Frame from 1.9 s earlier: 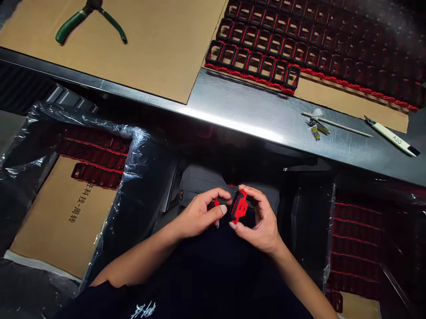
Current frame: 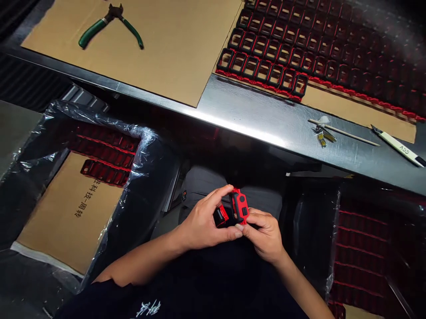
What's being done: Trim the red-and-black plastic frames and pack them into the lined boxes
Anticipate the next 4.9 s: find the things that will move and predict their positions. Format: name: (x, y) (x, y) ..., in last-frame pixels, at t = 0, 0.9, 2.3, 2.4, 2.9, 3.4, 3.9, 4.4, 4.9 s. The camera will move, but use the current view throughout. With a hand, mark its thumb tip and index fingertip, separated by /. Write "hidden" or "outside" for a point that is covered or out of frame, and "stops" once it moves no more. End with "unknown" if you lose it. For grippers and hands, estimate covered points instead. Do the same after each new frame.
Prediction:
red-and-black plastic frame: (239, 206) (241, 213) (242, 210) (242, 211) (238, 212) stops
left hand: (241, 231)/(234, 187) (238, 231)/(241, 192) (231, 215)/(237, 203) (231, 214)/(239, 204) (242, 238)/(238, 194) (235, 232)/(240, 195) (232, 227)/(240, 194) (238, 230)/(234, 187) (233, 223)/(240, 195)
right hand: (235, 225)/(232, 229) (252, 216)/(243, 208) (245, 221)/(241, 219) (243, 222)/(240, 219) (241, 225)/(234, 222) (242, 223)/(234, 223) (252, 215)/(248, 206) (243, 217)/(236, 214) (244, 215)/(240, 212)

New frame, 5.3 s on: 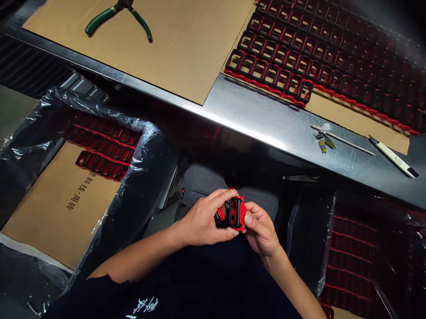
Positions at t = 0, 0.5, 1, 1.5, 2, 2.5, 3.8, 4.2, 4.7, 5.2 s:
red-and-black plastic frame: (237, 214) (235, 213) (226, 209) (221, 204) (238, 224) (237, 222) (221, 211) (228, 221) (234, 230) (234, 234)
red-and-black plastic frame: (222, 214) (219, 215) (213, 211) (209, 208) (220, 224) (220, 222) (208, 214) (213, 224) (219, 230) (217, 233)
metal nail clipper with yellow-taped handles: (325, 141) (325, 141) (325, 141) (314, 178) (252, 232) (250, 232) (300, 140) (306, 134) stops
left hand: (236, 228)/(240, 193) (232, 228)/(240, 194) (226, 237)/(228, 190) (218, 233)/(225, 184) (236, 237)/(247, 201) (236, 235)/(247, 199) (225, 240)/(223, 190) (233, 238)/(229, 206) (236, 243)/(237, 215) (237, 248)/(238, 219)
right hand: (244, 216)/(240, 213) (244, 216)/(238, 218) (320, 163)/(332, 157) (318, 182)/(323, 172) (251, 241)/(245, 241) (248, 240)/(242, 240) (300, 147)/(305, 142) (235, 221)/(227, 213) (235, 224)/(229, 231) (239, 228)/(226, 230)

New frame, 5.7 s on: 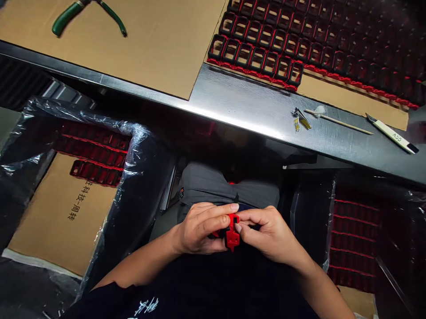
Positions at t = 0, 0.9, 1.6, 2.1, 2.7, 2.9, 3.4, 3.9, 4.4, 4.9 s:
red-and-black plastic frame: (232, 232) (231, 235) (230, 234) (225, 217) (224, 214) (225, 212) (226, 211) stops
red-and-black plastic frame: (215, 234) (214, 236) (212, 234) (211, 220) stops
left hand: (235, 246)/(234, 217) (234, 246)/(234, 219) (234, 248)/(232, 215) (233, 249)/(221, 194) (231, 243)/(222, 195) (230, 237)/(221, 193) (233, 230)/(223, 190) (231, 225)/(224, 189) (231, 228)/(222, 189) (234, 231)/(224, 189)
right hand: (235, 228)/(224, 230) (234, 229)/(225, 237) (233, 228)/(221, 227) (230, 232)/(223, 227) (227, 231)/(232, 218) (227, 232)/(232, 216) (229, 230)/(227, 210) (231, 223)/(228, 207) (234, 220)/(230, 208) (236, 215)/(223, 213)

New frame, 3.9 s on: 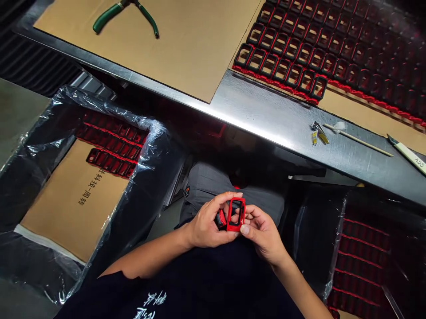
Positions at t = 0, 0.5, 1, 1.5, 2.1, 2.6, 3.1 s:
red-and-black plastic frame: (221, 219) (221, 218) (221, 220) (221, 221) (220, 221) (220, 221) (210, 207)
left hand: (238, 232)/(236, 195) (237, 234)/(234, 194) (241, 238)/(237, 195) (241, 236)/(237, 194) (238, 237)/(237, 195) (238, 236)/(237, 196) (226, 217)/(225, 197)
right hand: (240, 229)/(237, 213) (243, 227)/(238, 213) (246, 223)/(232, 218) (245, 222)/(231, 218) (245, 228)/(233, 217) (243, 225)/(233, 215) (240, 222)/(240, 203)

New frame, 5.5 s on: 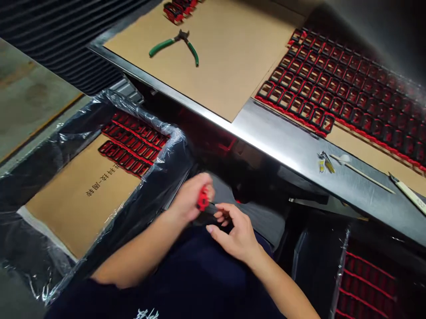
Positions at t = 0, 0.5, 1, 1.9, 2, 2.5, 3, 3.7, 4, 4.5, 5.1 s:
red-and-black plastic frame: (204, 200) (247, 218) (240, 215) (240, 225) (240, 226) (255, 223) (251, 222) (254, 227) (254, 228) (254, 231) (256, 235)
left hand: (207, 170)/(204, 182) (254, 200)/(255, 206) (246, 198)/(249, 204) (243, 194)/(249, 212) (244, 195)/(251, 215) (245, 232)/(248, 208) (256, 246)/(247, 205) (249, 240)/(261, 212) (250, 238)/(263, 212) (246, 236)/(265, 211) (249, 245)/(264, 213)
right hand: (213, 224)/(217, 211) (236, 232)/(254, 221) (239, 235)/(247, 224) (250, 230)/(245, 227) (248, 230)/(244, 228) (253, 233)/(254, 233) (253, 232)/(250, 233) (252, 230)/(250, 227) (259, 228)/(257, 225) (261, 233)/(253, 232) (264, 236)/(254, 236)

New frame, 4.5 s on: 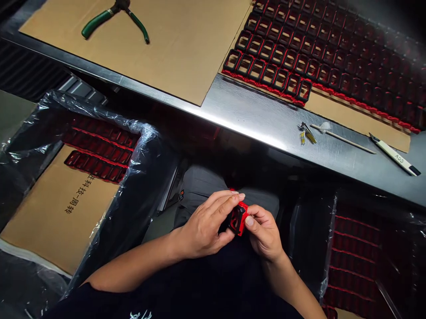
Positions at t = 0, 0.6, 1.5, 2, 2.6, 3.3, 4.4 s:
red-and-black plastic frame: (238, 218) (240, 221) (234, 221) (234, 217) (232, 211) (237, 221) (223, 216)
metal nail clipper with yellow-taped handles: (306, 133) (306, 133) (306, 133) (306, 133) (301, 156) (249, 232) (298, 138)
left hand: (233, 223)/(244, 196) (236, 232)/(240, 199) (230, 232)/(239, 189) (231, 232)/(242, 196) (236, 235)/(239, 189) (238, 237)/(251, 199) (228, 243)/(220, 196)
right hand: (245, 219)/(240, 218) (248, 221)/(241, 222) (244, 220)/(234, 215) (251, 202)/(249, 206) (296, 163)/(299, 156) (247, 241)/(243, 240) (295, 146)/(298, 145)

